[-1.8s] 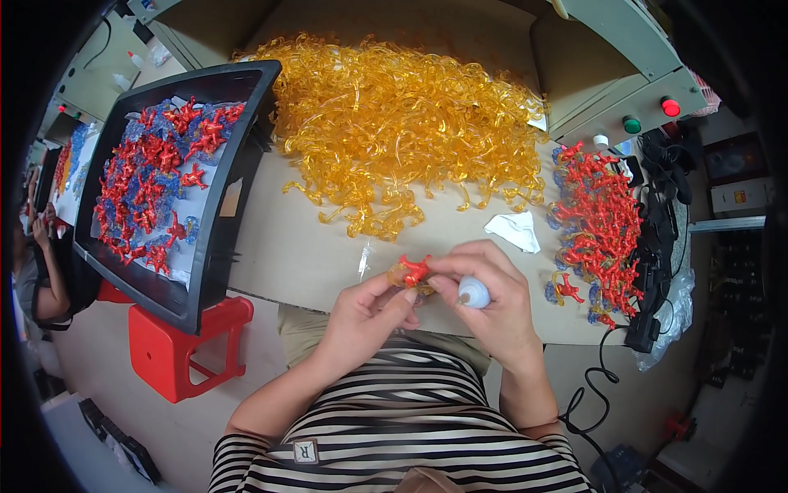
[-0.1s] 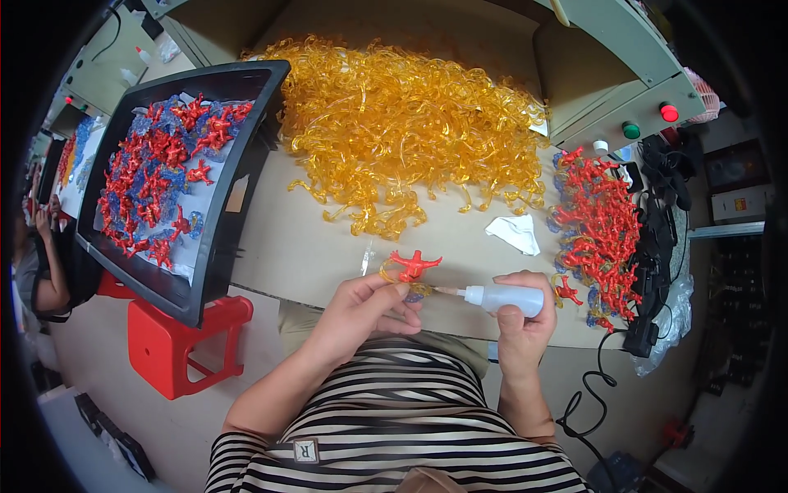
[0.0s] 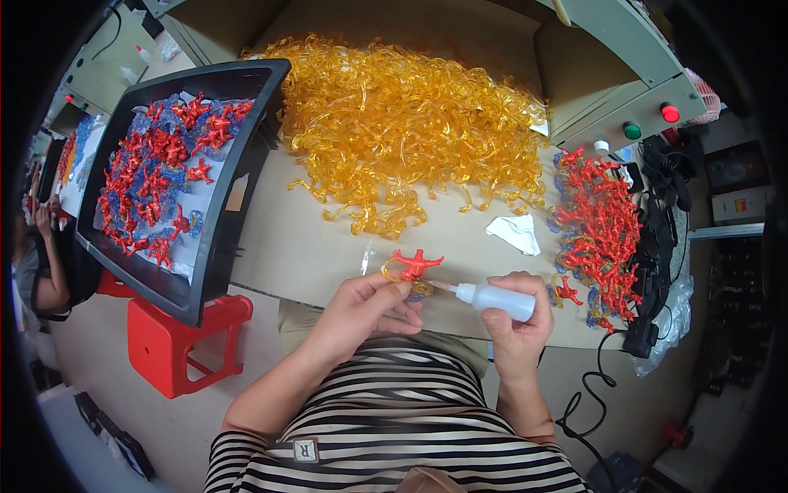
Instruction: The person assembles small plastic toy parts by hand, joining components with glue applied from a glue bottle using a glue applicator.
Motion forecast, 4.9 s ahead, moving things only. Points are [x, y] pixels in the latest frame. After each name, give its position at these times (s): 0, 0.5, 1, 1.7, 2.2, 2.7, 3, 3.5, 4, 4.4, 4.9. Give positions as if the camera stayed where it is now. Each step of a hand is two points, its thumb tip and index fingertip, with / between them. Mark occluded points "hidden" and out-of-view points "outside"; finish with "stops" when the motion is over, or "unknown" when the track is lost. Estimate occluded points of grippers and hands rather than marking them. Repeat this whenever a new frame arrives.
white glue bottle with needle tip: [499, 301] [485, 305] [481, 306] [469, 318] [470, 317] [471, 317] [505, 310] [465, 306] [456, 311] [460, 309] [463, 309]
left hand: [405, 285]/[420, 293] [413, 282]/[426, 292] [413, 282]/[427, 292] [413, 282]/[427, 290] [413, 282]/[427, 290] [413, 282]/[427, 292] [411, 283]/[426, 287] [413, 296]/[430, 288] [413, 298]/[429, 281] [413, 300]/[424, 274] [416, 303]/[425, 274]
right hand: [481, 312]/[501, 284] [455, 316]/[487, 287] [449, 318]/[483, 290] [436, 326]/[472, 299] unknown

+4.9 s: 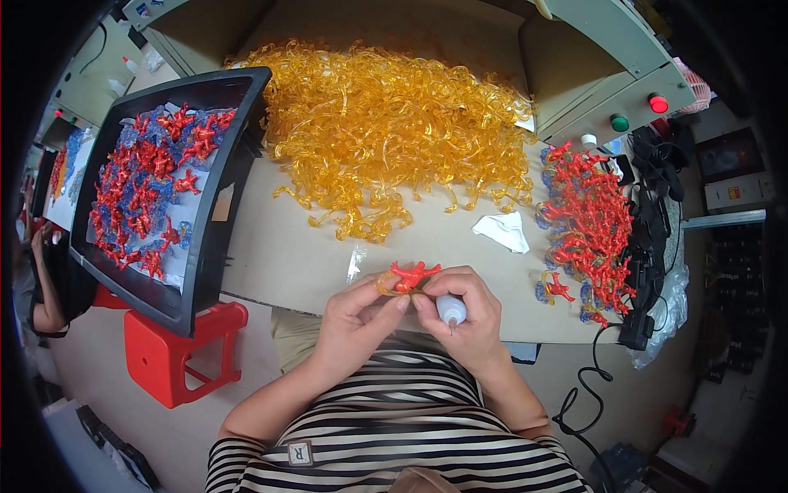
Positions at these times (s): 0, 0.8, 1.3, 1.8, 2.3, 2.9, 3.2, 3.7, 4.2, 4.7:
white glue bottle with needle tip: [452, 311] [455, 299] [456, 298] [455, 301] [459, 292] [498, 299] [482, 311] [467, 312] [465, 310] [460, 315]
red toy figure with yellow piece and blue base: [410, 279] [396, 281] [397, 284] [398, 286] [391, 283] [396, 276] [400, 281] stops
left hand: [405, 306]/[413, 276] [389, 302]/[399, 275] [392, 306]/[404, 277] [393, 307]/[405, 277] [387, 305]/[394, 268] [373, 295]/[391, 266] [373, 303]/[397, 271] [376, 307]/[401, 272] stops
right hand: [418, 301]/[436, 288] [422, 300]/[425, 275] [421, 292]/[425, 278] [421, 294]/[426, 281] [427, 295]/[443, 268] [480, 317]/[501, 283] [451, 327]/[485, 294] [433, 326]/[466, 297] [431, 324]/[464, 298] [427, 327]/[459, 298]

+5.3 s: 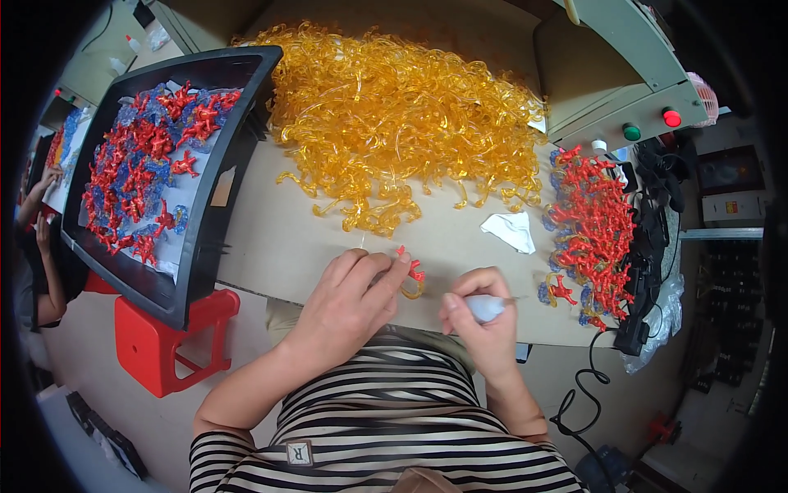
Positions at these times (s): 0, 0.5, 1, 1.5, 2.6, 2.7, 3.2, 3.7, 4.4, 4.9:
white glue bottle with needle tip: [485, 307] [492, 296] [494, 304] [480, 306] [496, 304] [506, 300] [460, 291] [464, 299] [465, 300] [476, 298]
right hand: [447, 302]/[462, 296] [468, 304]/[486, 282] [467, 316]/[498, 290] [446, 316]/[479, 293] [464, 314]/[496, 292] [481, 311]/[506, 292] [430, 287]/[426, 287] [430, 288]/[433, 291] [434, 290]/[434, 271] [437, 290]/[437, 271]

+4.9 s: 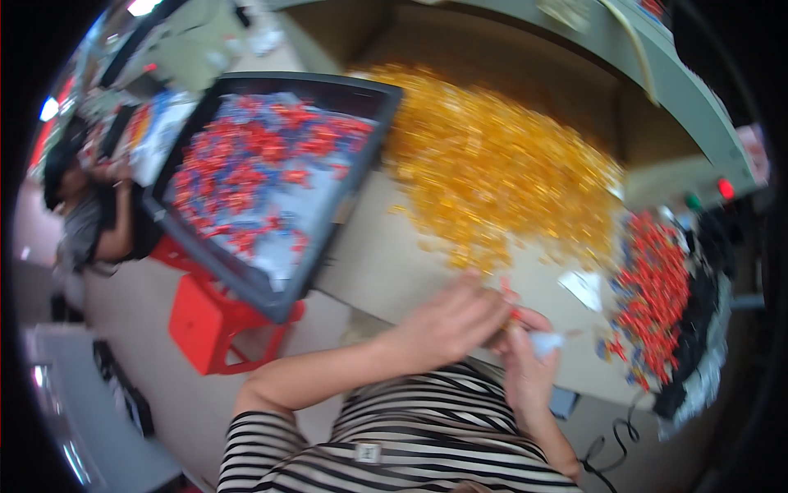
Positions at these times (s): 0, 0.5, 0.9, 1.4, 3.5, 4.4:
right hand: [514, 330]/[516, 314] [523, 322]/[524, 305] stops

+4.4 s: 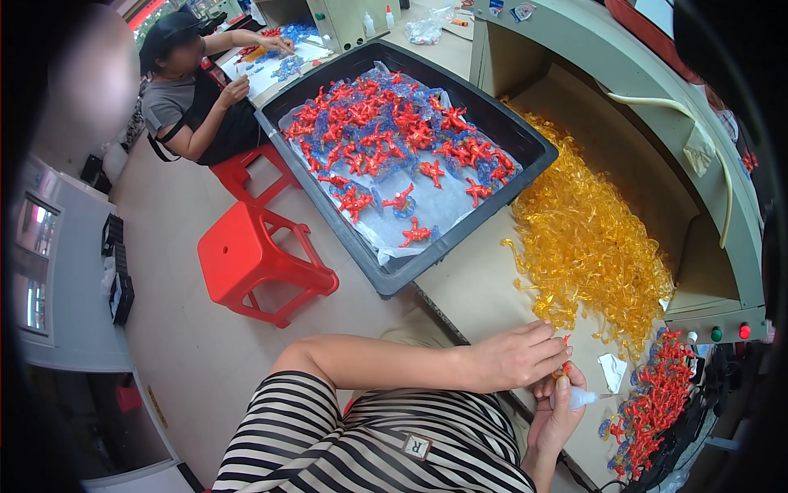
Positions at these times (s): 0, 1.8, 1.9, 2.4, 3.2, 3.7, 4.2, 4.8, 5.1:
white glue bottle with needle tip: [581, 398] [556, 397] [556, 396] [556, 397] [549, 399] [560, 401] [588, 411] [576, 408] [575, 407]
red toy figure with yellow piece and blue base: [564, 365] [535, 357] [535, 358] [537, 351] [524, 376] [528, 358] [527, 366] stops
left hand: [541, 374]/[565, 352] [527, 368]/[542, 355] [527, 374]/[542, 355] [531, 361]/[543, 351] [519, 388]/[552, 338] [525, 361]/[541, 344] [521, 372]/[538, 354] stops
right hand: [566, 378]/[569, 367] [534, 383]/[544, 372] [535, 382]/[544, 374] [534, 384]/[548, 374] [522, 402]/[526, 392] [541, 406]/[557, 383] [577, 415]/[593, 402] [556, 409]/[583, 399] [556, 408]/[582, 399]

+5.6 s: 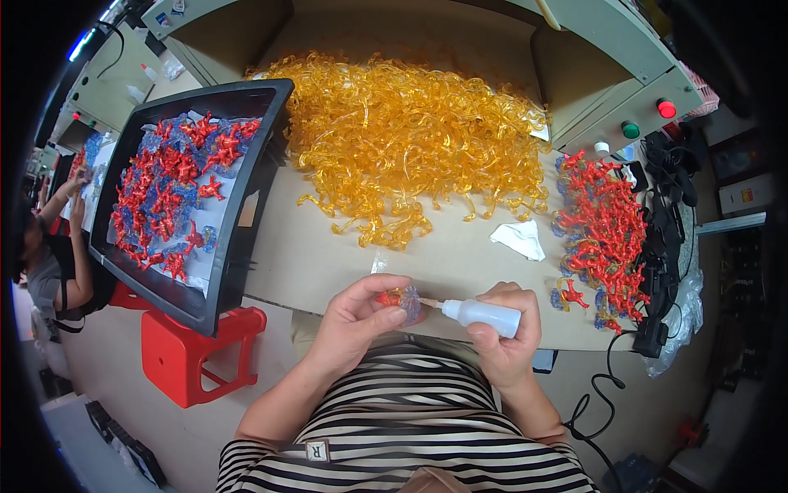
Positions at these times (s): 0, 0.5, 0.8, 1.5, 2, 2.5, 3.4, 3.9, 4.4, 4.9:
white glue bottle with needle tip: [484, 317] [482, 314] [494, 298] [458, 298] [452, 298] [553, 359] [528, 368] [510, 323] [485, 288] [474, 264]
red toy figure with yellow piece and blue base: [399, 301] [399, 301] [405, 301] [411, 313] [410, 311] hidden hidden hidden hidden hidden
red toy figure with blue base: [198, 238] [198, 238] [198, 238] [198, 238] [198, 238] [198, 238] [198, 238] [198, 238] [197, 240] [261, 297]
left hand: [402, 315]/[409, 283] [401, 315]/[408, 282] [393, 306]/[404, 280] [398, 307]/[402, 302] [393, 308]/[398, 299] [510, 321]/[552, 281] [543, 304]/[576, 272] [392, 308]/[399, 287] [204, 245]/[192, 224] [238, 295]/[258, 282]
right hand: [461, 330]/[487, 302] [461, 328]/[487, 300] [478, 308]/[494, 291] [429, 309]/[425, 305] [426, 307]/[419, 303] [529, 346]/[534, 333] [501, 360]/[510, 345] [477, 315]/[485, 302] [459, 284]/[476, 258] [456, 257]/[458, 251]

